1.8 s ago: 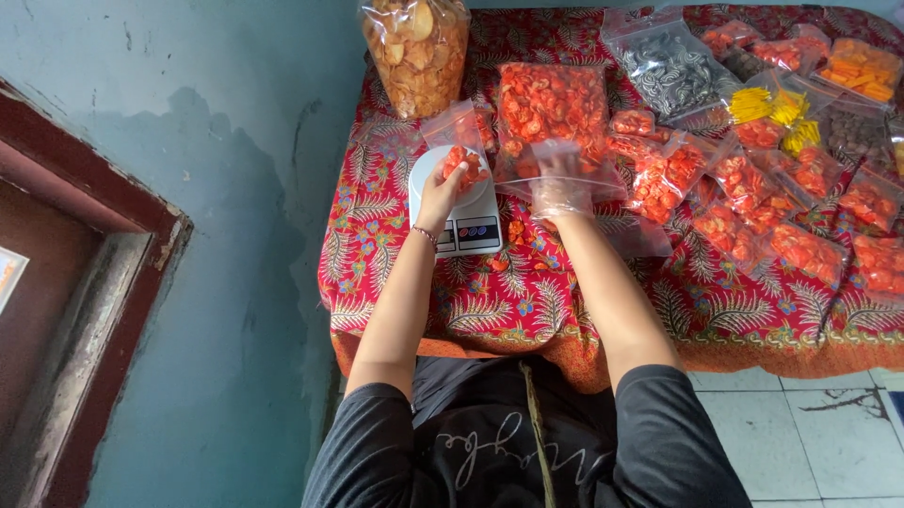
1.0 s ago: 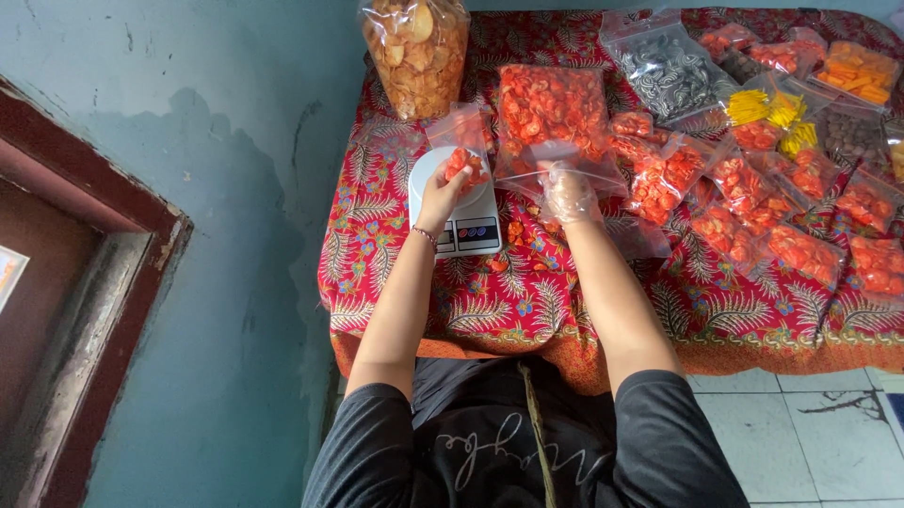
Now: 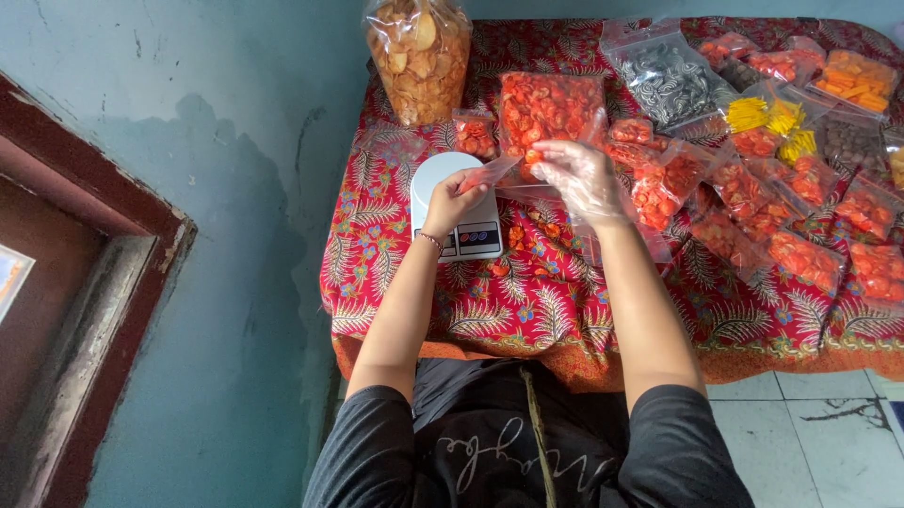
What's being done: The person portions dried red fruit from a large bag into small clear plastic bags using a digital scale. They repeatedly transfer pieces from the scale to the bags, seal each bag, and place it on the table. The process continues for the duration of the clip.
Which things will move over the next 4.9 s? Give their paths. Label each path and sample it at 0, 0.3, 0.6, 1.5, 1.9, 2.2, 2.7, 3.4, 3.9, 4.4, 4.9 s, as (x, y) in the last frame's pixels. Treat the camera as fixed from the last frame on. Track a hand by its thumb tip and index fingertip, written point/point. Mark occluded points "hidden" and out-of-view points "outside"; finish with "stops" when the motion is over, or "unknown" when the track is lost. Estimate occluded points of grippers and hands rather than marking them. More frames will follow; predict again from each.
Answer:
small clear zip bag of red pieces: (483, 175) (482, 177) (478, 179) (476, 181) (476, 182) (476, 180) (479, 174) (478, 171) (475, 156) (481, 162) (490, 163)
pinch of dried red fruit pieces: (533, 155) (510, 160) (500, 163) hidden hidden hidden hidden hidden hidden hidden hidden
left hand: (493, 187)/(490, 177) (493, 189)/(490, 178) (493, 189)/(490, 176) (494, 188)/(490, 173) (496, 187)/(492, 175) (499, 189)/(494, 175) (499, 189)/(492, 176) (493, 186)/(487, 171) (477, 175)/(474, 166) (479, 174)/(476, 162) (490, 184)/(485, 163)
right hand: (535, 168)/(533, 149) (513, 170)/(508, 155) (505, 168)/(498, 155) (502, 170)/(493, 151) (496, 166)/(488, 151) (495, 161)/(486, 146) (490, 168)/(494, 156) (491, 160)/(497, 154) (493, 169)/(497, 158) (492, 178)/(500, 173) (496, 176)/(506, 165)

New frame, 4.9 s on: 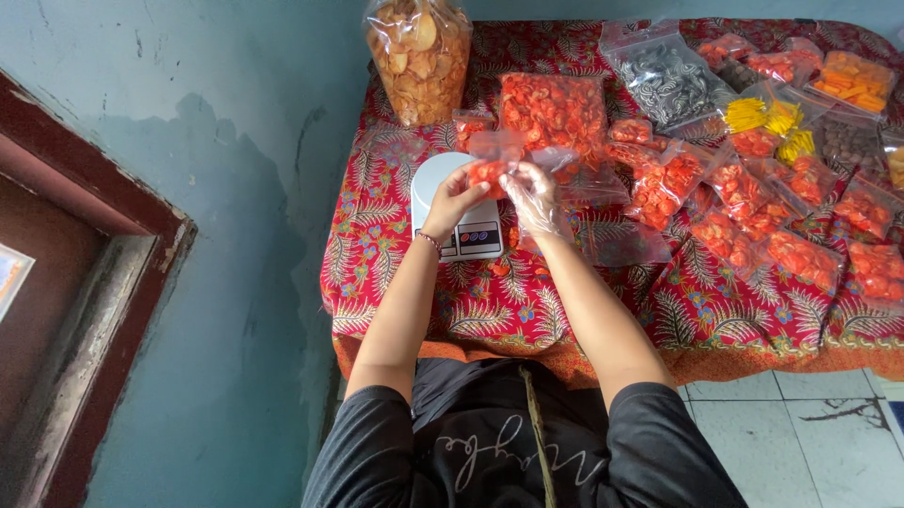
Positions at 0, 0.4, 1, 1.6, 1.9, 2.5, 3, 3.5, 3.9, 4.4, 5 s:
small clear zip bag of red pieces: (490, 164) (492, 169) (469, 154) (462, 150) (463, 152) (470, 155) (471, 154) (472, 156) (473, 159) (480, 176) (488, 181)
pinch of dried red fruit pieces: hidden hidden hidden hidden hidden hidden hidden hidden (544, 178) (524, 185) (527, 173)
left hand: (490, 184)/(485, 164) (489, 183)/(488, 172) (470, 172)/(465, 155) (478, 179)/(465, 164) (478, 179)/(466, 165) (484, 184)/(471, 171) (484, 186)/(471, 169) (484, 187)/(472, 166) (485, 187)/(475, 163) (475, 188)/(481, 172) (473, 192)/(485, 177)
right hand: (496, 177)/(506, 166) (498, 181)/(504, 174) (514, 188)/(520, 190) (553, 199)/(559, 184) (563, 172)/(562, 157) (554, 183)/(558, 176) (547, 184)/(550, 179) (551, 177)/(552, 172) (543, 181)/(545, 173) (529, 189)/(529, 181) (533, 179)/(526, 171)

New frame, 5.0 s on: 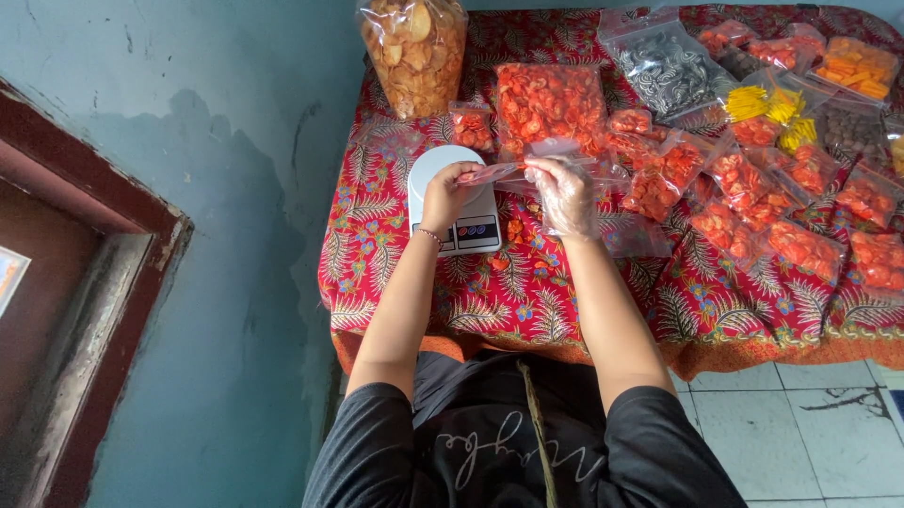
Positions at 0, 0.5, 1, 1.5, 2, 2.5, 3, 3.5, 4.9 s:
small clear zip bag of red pieces: (486, 174) (488, 176) (465, 155) (469, 160) (485, 170) (486, 172) (487, 171) (489, 174) (469, 150)
pinch of dried red fruit pieces: (525, 165) (533, 173) (547, 165) (560, 158) (527, 165) (519, 166) (507, 169) hidden hidden
left hand: (471, 184)/(483, 170) (473, 186)/(486, 171) (469, 178)/(469, 156) (472, 173)/(471, 157) (470, 179)/(481, 166) (471, 181)/(483, 169) (475, 184)/(484, 166) (480, 186)/(487, 167) (473, 173)/(471, 156)
right hand: (532, 171)/(524, 162) (518, 176)/(518, 158) (555, 155)/(563, 141) (558, 158)/(566, 142) (533, 166)/(534, 159) (525, 173)/(524, 167) (511, 181)/(514, 175) (509, 177)/(513, 175) (528, 169)/(533, 165)

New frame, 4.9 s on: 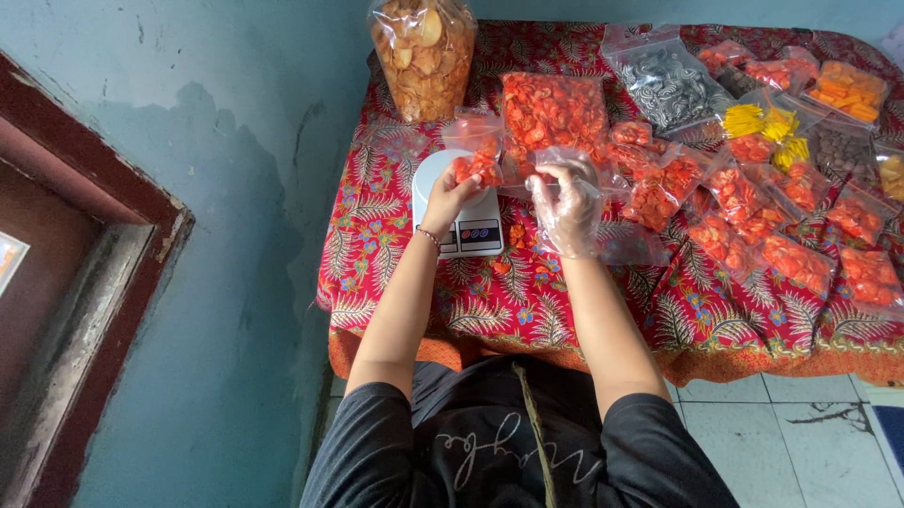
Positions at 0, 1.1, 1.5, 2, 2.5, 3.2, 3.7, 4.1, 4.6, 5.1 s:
small clear zip bag of red pieces: (475, 154) (453, 148) (457, 151) (457, 152) (460, 153) (469, 158) (481, 172) (489, 180) stops
pinch of dried red fruit pieces: hidden hidden hidden hidden hidden (531, 192) (524, 184) (525, 179) (509, 185) hidden
left hand: (478, 177)/(476, 159) (473, 173)/(458, 155) (476, 173)/(459, 154) (475, 173)/(460, 154) (474, 174)/(459, 156) (477, 179)/(465, 162) (472, 183)/(474, 170) (470, 190)/(479, 170) stops
right hand: (533, 175)/(538, 171) (554, 216)/(566, 185) (546, 190)/(555, 167) (540, 186)/(545, 186) (543, 190)/(549, 185) (535, 194)/(534, 198) (526, 189)/(529, 181) (529, 189)/(530, 181) (524, 192)/(517, 185) (529, 188)/(534, 162)

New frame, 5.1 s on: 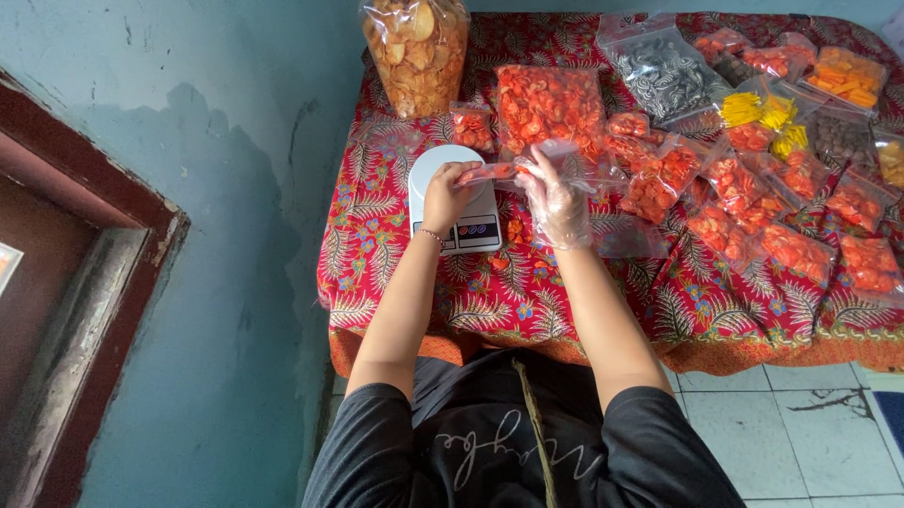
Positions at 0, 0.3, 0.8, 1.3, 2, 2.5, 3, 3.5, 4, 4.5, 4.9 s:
small clear zip bag of red pieces: (489, 172) (489, 174) (488, 178) (467, 146) (449, 148) (458, 152) (455, 157) (463, 152) (489, 160) (486, 135) (438, 109)
left hand: (472, 186)/(480, 165) (473, 187)/(480, 166) (482, 188)/(484, 168) (476, 171)/(470, 152) (465, 165)/(460, 154) (469, 165)/(465, 161) (471, 163)/(465, 160) (479, 160)/(471, 155) (503, 168)/(496, 169) (503, 138)/(498, 143) (454, 111)/(452, 112)
right hand: (525, 179)/(529, 152) (520, 181)/(516, 172) (517, 179)/(519, 152) (552, 165)/(546, 158) (545, 199)/(550, 180) (542, 200)/(539, 166) (538, 179)/(565, 149) (546, 173)/(570, 144) (550, 172)/(549, 167) (548, 170)/(543, 154) (538, 136)/(551, 101)

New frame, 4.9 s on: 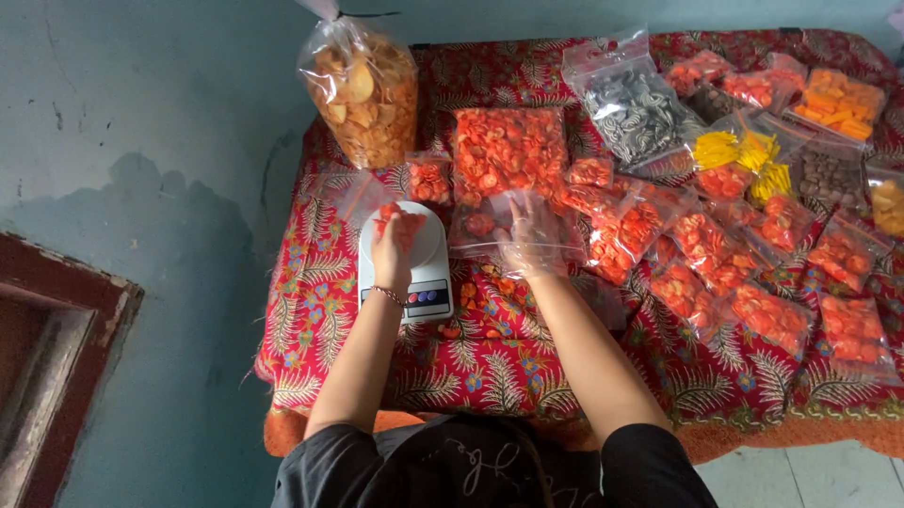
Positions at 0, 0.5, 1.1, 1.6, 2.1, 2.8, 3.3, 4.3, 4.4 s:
small clear zip bag of red pieces: (384, 214) (365, 220) (366, 241) (373, 237) (367, 239) (375, 246) (389, 240) (416, 282) (418, 281)
left hand: (399, 217)/(400, 214) (371, 227)/(382, 214) (376, 247)/(381, 232) (381, 253)/(385, 242) (380, 249)/(380, 234) (387, 256)/(381, 238) (404, 262)/(398, 249) (396, 274)/(413, 260) (397, 276)/(414, 260)
right hand: (496, 229)/(506, 196) (488, 235)/(481, 217) (474, 267)/(467, 255) (468, 270)/(459, 250) (488, 268)/(487, 260) (483, 268)/(499, 262) (469, 288)/(470, 278) (438, 300)/(429, 292) (437, 302)/(429, 293)

